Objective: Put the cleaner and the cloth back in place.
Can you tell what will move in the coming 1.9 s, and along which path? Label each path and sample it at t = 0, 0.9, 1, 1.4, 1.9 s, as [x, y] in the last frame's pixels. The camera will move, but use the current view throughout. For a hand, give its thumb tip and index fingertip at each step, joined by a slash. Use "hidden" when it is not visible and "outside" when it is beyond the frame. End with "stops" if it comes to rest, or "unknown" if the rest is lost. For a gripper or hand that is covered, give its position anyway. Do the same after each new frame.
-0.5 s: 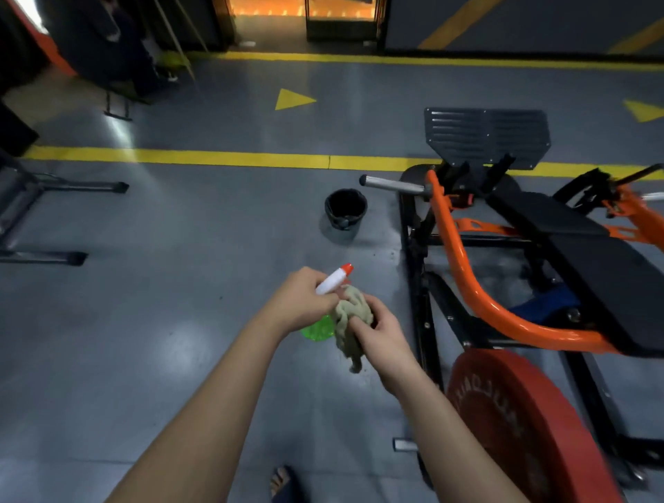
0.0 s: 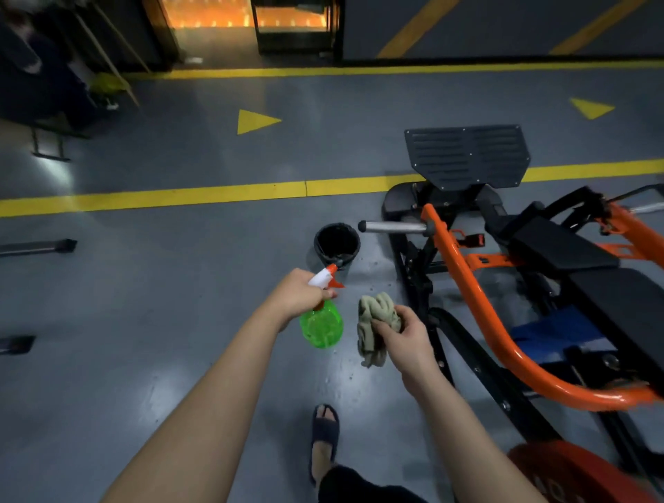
green spray bottle with white and orange nozzle: [322, 311] [283, 157] [286, 160] [297, 207] [306, 251]
pale green cloth: [375, 326] [323, 185] [323, 184] [325, 216] [326, 237]
left hand: [333, 296]/[333, 295] [282, 153]/[282, 159] [286, 157]/[285, 162] [297, 205]/[296, 208] [304, 252]/[302, 255]
right hand: [375, 325]/[382, 312] [324, 183]/[331, 183] [324, 185]/[330, 186] [331, 213]/[337, 214] [326, 244]/[330, 244]

